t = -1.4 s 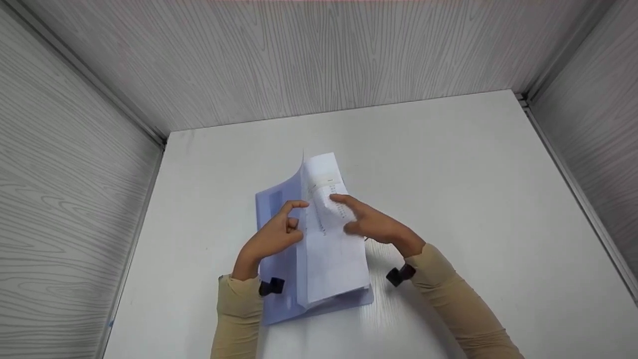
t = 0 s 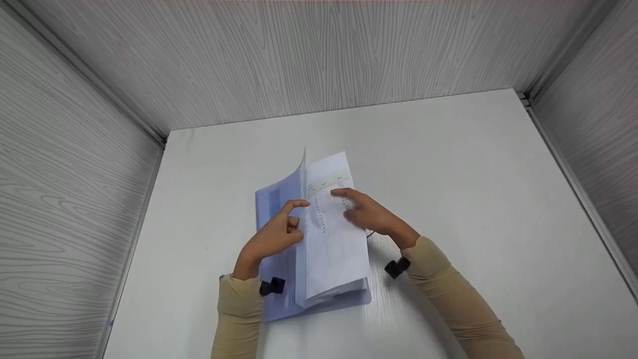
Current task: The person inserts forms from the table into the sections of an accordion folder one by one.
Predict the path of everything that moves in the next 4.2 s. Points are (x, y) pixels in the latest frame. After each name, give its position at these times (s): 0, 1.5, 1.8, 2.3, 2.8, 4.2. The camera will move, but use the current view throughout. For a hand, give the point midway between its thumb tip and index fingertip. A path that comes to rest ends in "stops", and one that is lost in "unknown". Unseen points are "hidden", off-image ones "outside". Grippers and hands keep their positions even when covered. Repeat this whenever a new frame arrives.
right hand: (334, 198) (331, 190) (329, 191) (327, 196) (333, 202) (318, 205)

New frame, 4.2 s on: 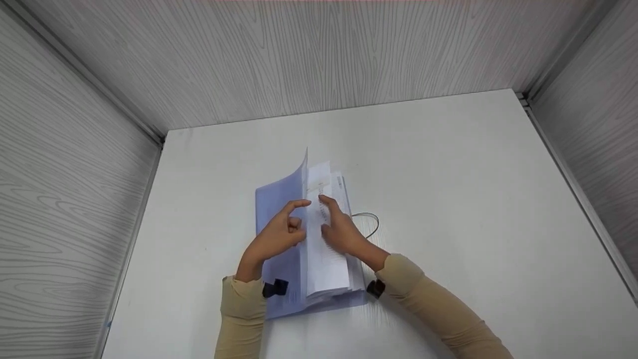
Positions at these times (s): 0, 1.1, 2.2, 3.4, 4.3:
white printed paper form: (324, 231) (322, 230) (342, 242) stops
left hand: (304, 213) (305, 214) (315, 220) (339, 230) (343, 236)
right hand: (318, 206) (313, 209) (345, 223) (347, 233) (351, 233)

